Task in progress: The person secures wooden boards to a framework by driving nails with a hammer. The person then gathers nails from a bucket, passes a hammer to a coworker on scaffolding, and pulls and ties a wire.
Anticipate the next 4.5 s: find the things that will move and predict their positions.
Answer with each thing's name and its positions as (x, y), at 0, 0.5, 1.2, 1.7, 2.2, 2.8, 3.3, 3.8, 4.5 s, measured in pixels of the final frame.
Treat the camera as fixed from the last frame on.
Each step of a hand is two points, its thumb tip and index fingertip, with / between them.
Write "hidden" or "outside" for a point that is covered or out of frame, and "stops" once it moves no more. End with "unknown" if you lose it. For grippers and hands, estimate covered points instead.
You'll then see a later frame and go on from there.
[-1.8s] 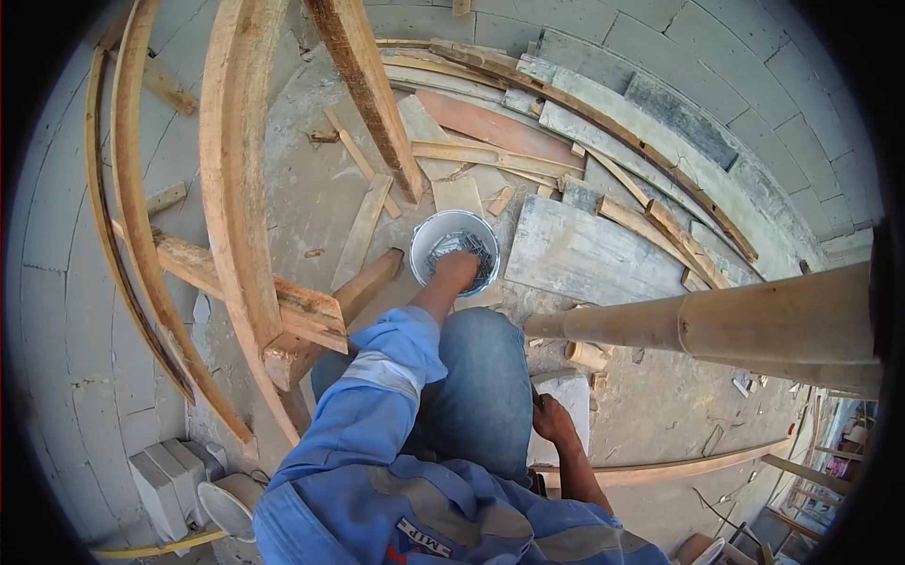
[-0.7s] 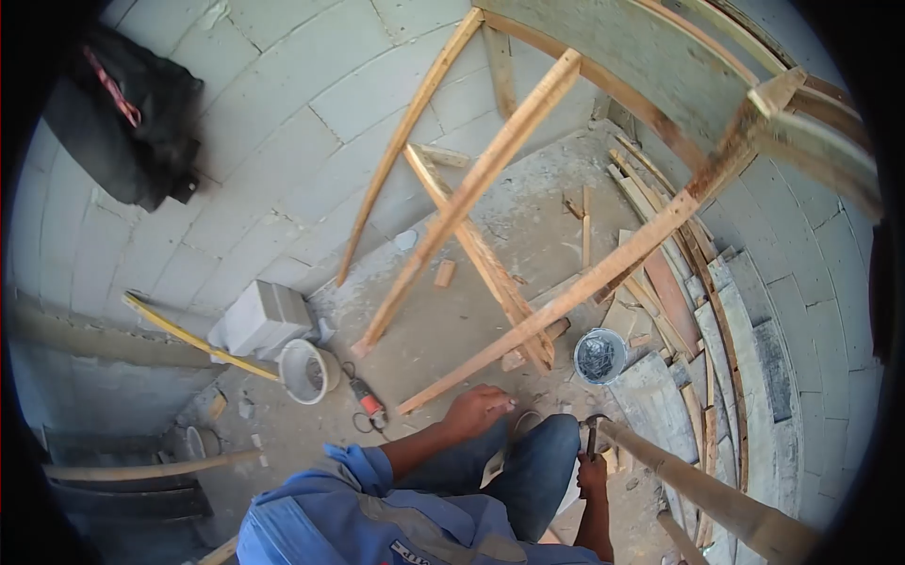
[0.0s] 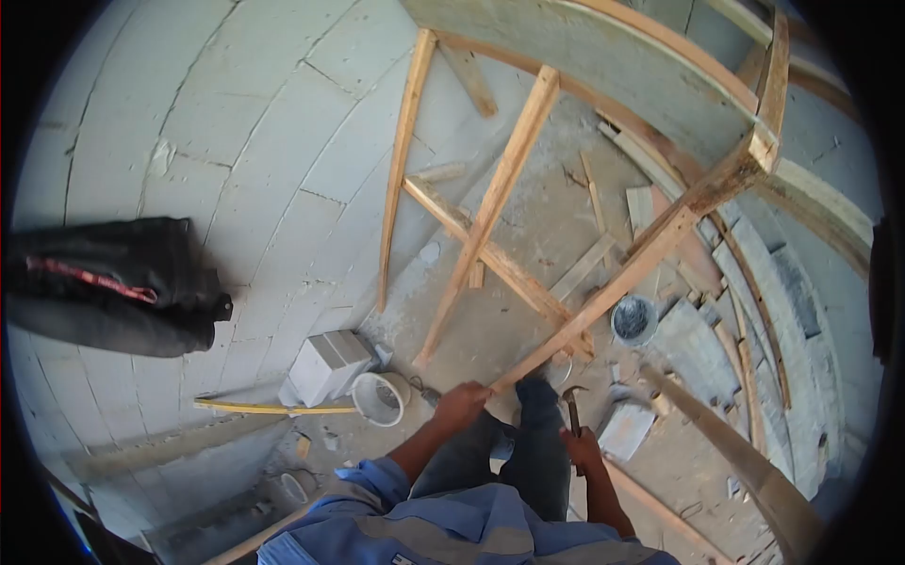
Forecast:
claw hammer: (573, 411) (549, 407) (496, 326) (456, 375) (474, 434) (420, 251) (460, 206) (476, 199) (473, 194)
left hand: (485, 400)/(490, 395) (430, 342)/(435, 338) (404, 254)/(407, 255) (385, 276)/(388, 275) (368, 277)/(371, 276) (445, 173)/(444, 174) (446, 181)/(445, 182) (441, 180)/(440, 183) (437, 178)/(436, 183)
right hand: (562, 430)/(573, 441) (536, 420)/(544, 434) (471, 338)/(474, 359) (435, 379)/(430, 394) (459, 429)/(451, 437) (396, 256)/(404, 270) (441, 211)/(445, 218) (456, 201)/(462, 208) (450, 194)/(454, 200)

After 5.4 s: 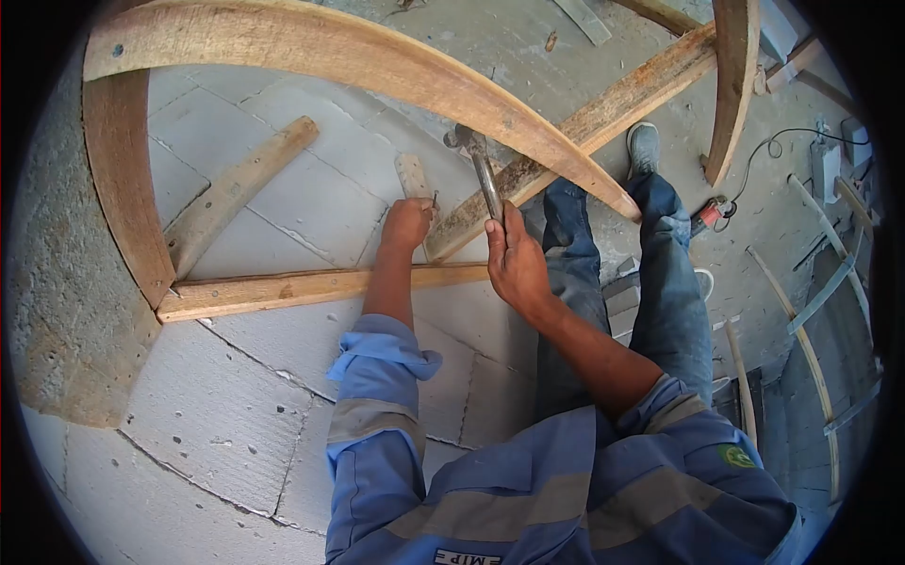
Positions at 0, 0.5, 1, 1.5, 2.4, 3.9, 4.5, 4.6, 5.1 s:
claw hammer: (482, 172) (473, 197) (477, 219) (470, 224) (560, 206) (614, 259) (490, 181) (471, 214) (469, 217)
left hand: (429, 210)/(431, 210) (428, 217)/(432, 212) (418, 212)/(426, 208) (419, 218)/(428, 212) (405, 260)/(444, 219) (407, 258)/(440, 221) (410, 255)/(434, 219) (408, 259)/(429, 216) (400, 248)/(422, 209)
right hand: (491, 226)/(499, 218) (494, 244)/(502, 221) (500, 257)/(505, 236) (494, 267)/(499, 246) (539, 272)/(535, 227) (520, 284)/(520, 254) (495, 244)/(505, 226) (497, 255)/(504, 237) (490, 258)/(501, 244)

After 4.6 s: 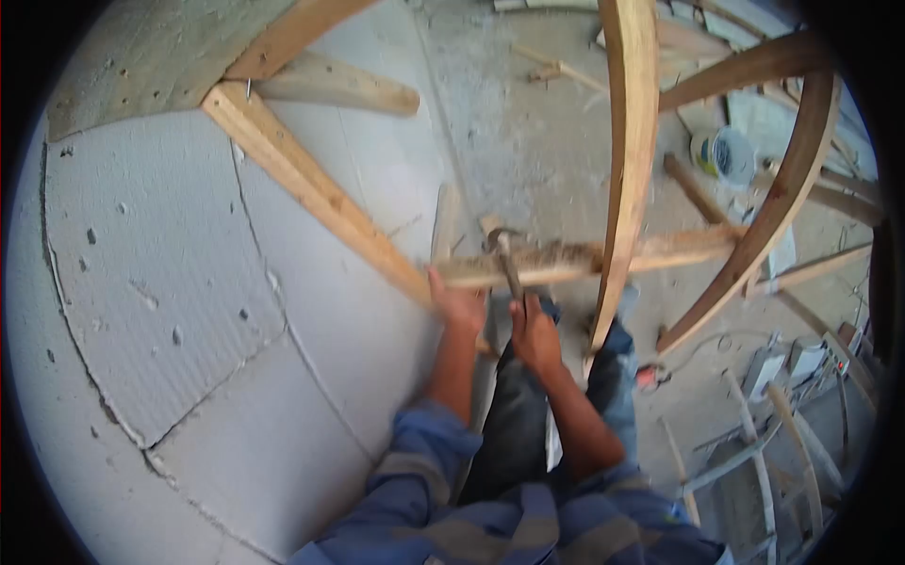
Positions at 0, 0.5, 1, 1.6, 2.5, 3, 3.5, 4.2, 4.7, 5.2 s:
claw hammer: (509, 264) (507, 265) (500, 260) (593, 238) (530, 237) (546, 230) (533, 250) (471, 265) (473, 264) (543, 286)
left hand: (426, 268)/(456, 247) (426, 254)/(454, 237) (430, 250)/(454, 234) (430, 263)/(453, 247) (423, 268)/(452, 252) (425, 268)/(452, 254) (426, 268)/(453, 255) (421, 271)/(462, 247) (425, 263)/(456, 243) (450, 273)/(457, 262)
right hand: (512, 309)/(522, 298) (507, 308)/(516, 303) (506, 305)/(516, 311) (566, 303)/(574, 295) (522, 292)/(526, 300) (533, 278)/(523, 293) (529, 297)/(532, 307) (478, 291)/(487, 291) (474, 304)/(486, 301) (543, 332)/(548, 337)

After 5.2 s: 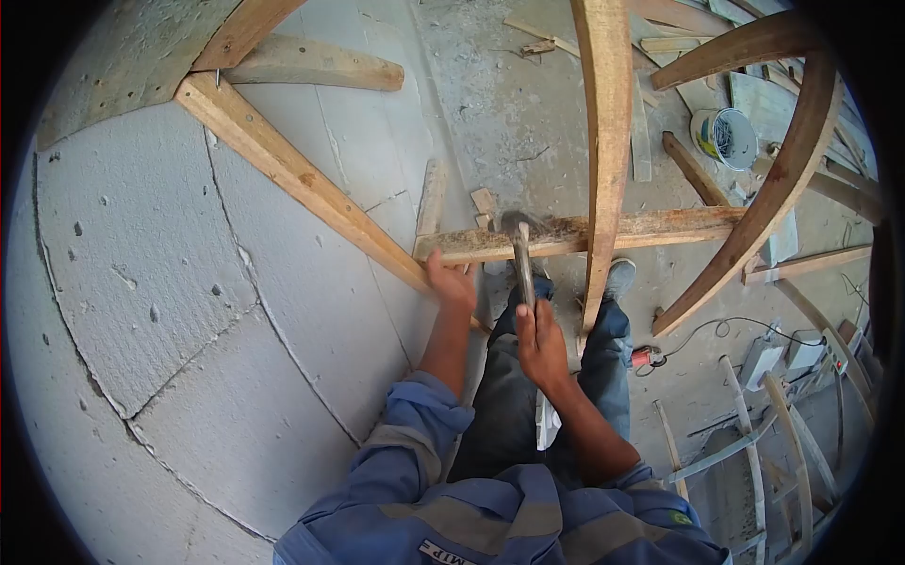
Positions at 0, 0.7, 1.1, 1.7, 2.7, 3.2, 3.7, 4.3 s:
claw hammer: (523, 261) (600, 330) (621, 326) (669, 302) (682, 290) (691, 305) (674, 262) (674, 284)
left hand: (432, 247)/(442, 237) (457, 253)/(443, 246) (444, 226)/(454, 221) (449, 233)/(464, 231) (493, 240)/(513, 237) (426, 229)/(445, 234) (428, 228)/(445, 233) (475, 229)/(492, 228)
right hand: (521, 309)/(528, 314) (603, 370)/(607, 373) (625, 366)/(622, 368) (662, 338)/(659, 347) (670, 331)/(665, 346) (677, 334)/(674, 349) (656, 297)/(651, 312) (677, 318)/(659, 330)

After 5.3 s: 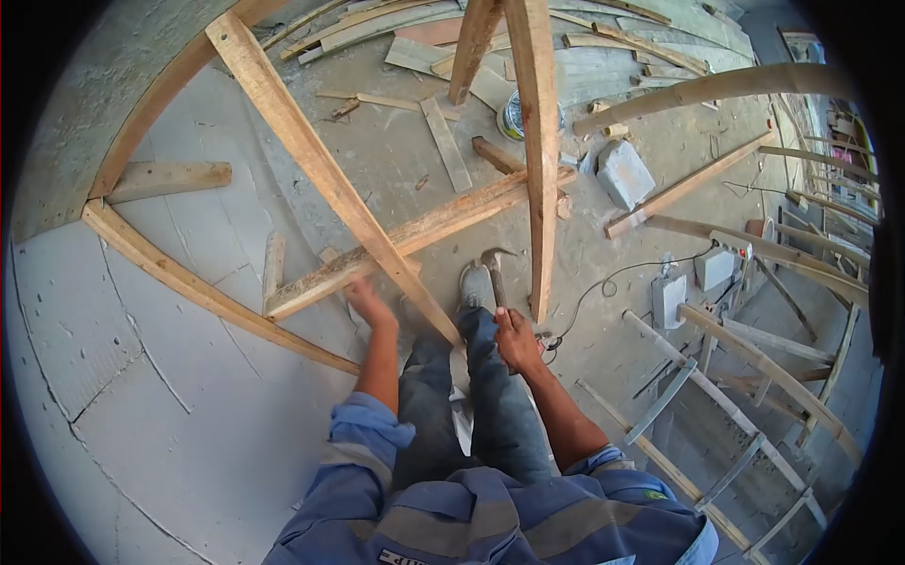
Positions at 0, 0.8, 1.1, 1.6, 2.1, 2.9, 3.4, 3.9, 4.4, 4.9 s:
claw hammer: (498, 282) (560, 311) (579, 302) (554, 316) (548, 320) (509, 307) (518, 314) (593, 261) hidden hidden
long wooden post: (346, 202) (375, 243) (372, 241) (383, 256) (383, 254) (380, 252) (389, 242) (385, 251) (393, 235) (434, 262)
left hand: (355, 274)/(348, 275) (410, 258)/(410, 266) (405, 251)/(406, 259) (406, 255)/(407, 260) (407, 255)/(408, 259) (408, 256)/(407, 260) (415, 257)/(400, 258) (408, 258)/(392, 265) (476, 335)/(449, 357) (436, 304)/(422, 309)
right hand: (500, 308)/(499, 328) (568, 331)/(567, 346) (583, 321)/(587, 336) (558, 332)/(560, 347) (551, 338)/(556, 352) (512, 331)/(521, 338) (526, 340)/(538, 338) (608, 278)/(621, 276) (553, 300)/(562, 295) (397, 271)/(392, 259)

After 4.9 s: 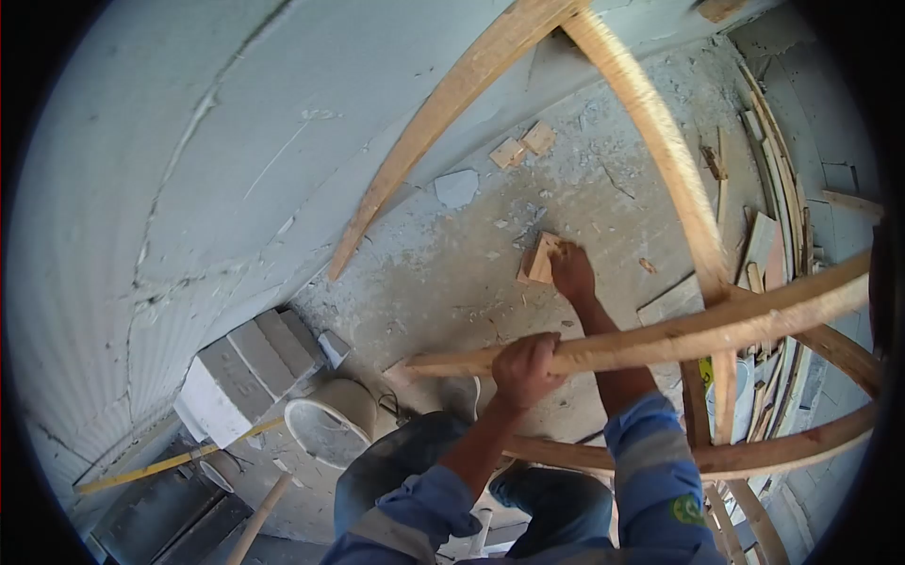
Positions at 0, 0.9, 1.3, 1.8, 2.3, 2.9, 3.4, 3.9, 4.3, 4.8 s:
long wooden post: (636, 347) (626, 347) (611, 338) (555, 329) (550, 328) (550, 328) (550, 328) (543, 329) (519, 328) (517, 330)
small pale wooden shim block: (539, 137) (525, 186) (517, 249) (473, 372) (465, 380) (428, 394) (421, 386) (415, 378) stops
left hand: (560, 358)/(555, 339) (574, 363)/(555, 337) (575, 363)/(550, 337) (571, 376)/(543, 346) (405, 392)/(386, 374) (425, 407)/(401, 390) (424, 399)/(408, 380) (416, 388)/(406, 371) (420, 388)/(408, 371) (423, 385)/(408, 371)
right hand: (551, 254)/(563, 243) (540, 192)/(550, 165) (514, 262)/(525, 233) (465, 383)/(473, 362) (461, 393)/(472, 373) (435, 415)/(437, 389) (483, 376)/(495, 350) (454, 375)/(466, 346) (452, 365)/(462, 343) (452, 366)/(463, 345)

